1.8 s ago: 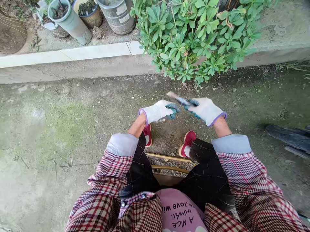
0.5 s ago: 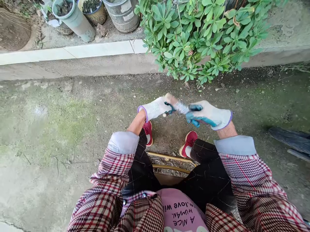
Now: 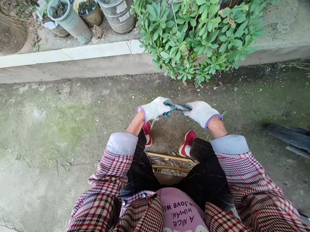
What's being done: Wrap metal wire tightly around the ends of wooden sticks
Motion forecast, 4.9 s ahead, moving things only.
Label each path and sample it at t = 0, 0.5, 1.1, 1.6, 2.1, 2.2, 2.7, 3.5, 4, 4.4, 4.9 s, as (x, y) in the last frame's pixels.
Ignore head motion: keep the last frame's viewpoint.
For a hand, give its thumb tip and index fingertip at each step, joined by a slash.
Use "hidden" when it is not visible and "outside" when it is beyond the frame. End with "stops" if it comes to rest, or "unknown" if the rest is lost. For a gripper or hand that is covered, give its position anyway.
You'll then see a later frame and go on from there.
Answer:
wooden stick wrapped with metal wire: (183, 108) (185, 98) (208, 85) (202, 88) (214, 85) (222, 84) (250, 83) (273, 76) (233, 73) (183, 96) (185, 95)
bare wooden stick: (156, 119) (168, 112) (169, 100) (158, 96) (151, 97) (145, 98) (140, 99) (135, 102) (152, 114) (177, 105) hidden
left hand: (170, 111)/(173, 112) (173, 109)/(171, 111) (177, 93)/(177, 104) (167, 87)/(166, 86) (156, 79)/(154, 84) (149, 76)/(148, 81) (132, 69)/(146, 75) (137, 92)/(132, 89) (146, 88)/(145, 82) (180, 99)/(182, 90) (177, 101)/(178, 103)
right hand: (184, 113)/(186, 113) (181, 106)/(182, 104) (203, 85)/(198, 89) (199, 85)/(195, 89) (210, 81)/(207, 86) (218, 80)/(214, 84) (247, 80)/(242, 83) (267, 74)/(257, 80) (223, 82)/(222, 83) (179, 104)/(187, 106) (181, 103)/(187, 104)

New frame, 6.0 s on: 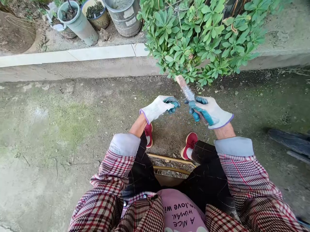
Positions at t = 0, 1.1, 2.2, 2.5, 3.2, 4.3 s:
wooden stick wrapped with metal wire: (191, 99) (185, 113) (180, 120) (180, 119) (184, 106) (186, 102)
left hand: (175, 106)/(178, 107) (171, 107)/(173, 109) (173, 115)/(176, 115) (171, 115)/(171, 117) (175, 109)/(176, 109) (180, 104)/(182, 108)
right hand: (187, 104)/(189, 106) (182, 120)/(187, 119) (183, 128)/(187, 126) (185, 124)/(186, 123) (186, 111)/(187, 110) (188, 108)/(189, 107)

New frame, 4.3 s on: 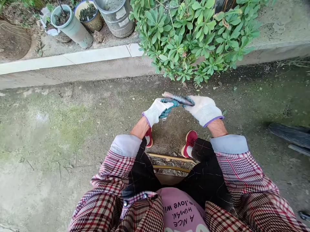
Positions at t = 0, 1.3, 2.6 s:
wooden stick wrapped with metal wire: (182, 100) (179, 97) (178, 117)
left hand: (176, 103)/(178, 107) (174, 100)/(173, 101) unknown
right hand: (185, 107)/(186, 105) (178, 106)/(184, 107) (178, 127)/(181, 124)

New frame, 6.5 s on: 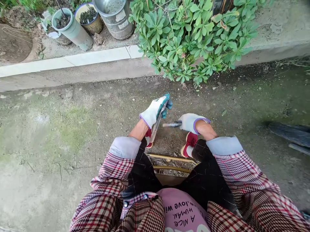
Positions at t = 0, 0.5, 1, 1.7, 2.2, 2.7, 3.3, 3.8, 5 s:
wooden stick wrapped with metal wire: (177, 124) (188, 94) (179, 117) (169, 133) (184, 98) (182, 100) (180, 104) hidden (170, 112)
bare wooden stick: (157, 122) (160, 116) (157, 120) (152, 122) (163, 119) (157, 119) (158, 115) (157, 124) (166, 99)
left hand: (169, 93)/(171, 103) (164, 92)/(163, 97) (171, 94)/(171, 104) (168, 96)/(169, 101) (173, 97)/(168, 102) (169, 96)/(172, 103) (165, 92)/(165, 97) (171, 96)/(171, 102) (171, 95)/(169, 96)
right hand: (179, 129)/(182, 127) (185, 100)/(183, 100) (181, 122)/(182, 121) (174, 137)/(178, 132) (177, 98)/(177, 98) unknown

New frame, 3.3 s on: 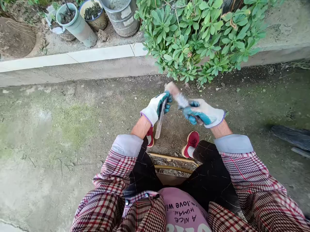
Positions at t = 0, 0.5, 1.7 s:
wooden stick wrapped with metal wire: (184, 104) hidden (173, 112)
bare wooden stick: (161, 115) (160, 124) (169, 99)
left hand: (169, 92)/(169, 97) (175, 96)/(174, 102) (175, 95)/(173, 96)

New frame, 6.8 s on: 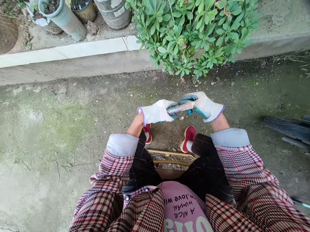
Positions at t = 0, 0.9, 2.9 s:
wooden stick wrapped with metal wire: hidden (166, 95) (174, 105)
right hand: (177, 103)/(182, 106) (173, 107)/(176, 110) (178, 102)/(183, 104)

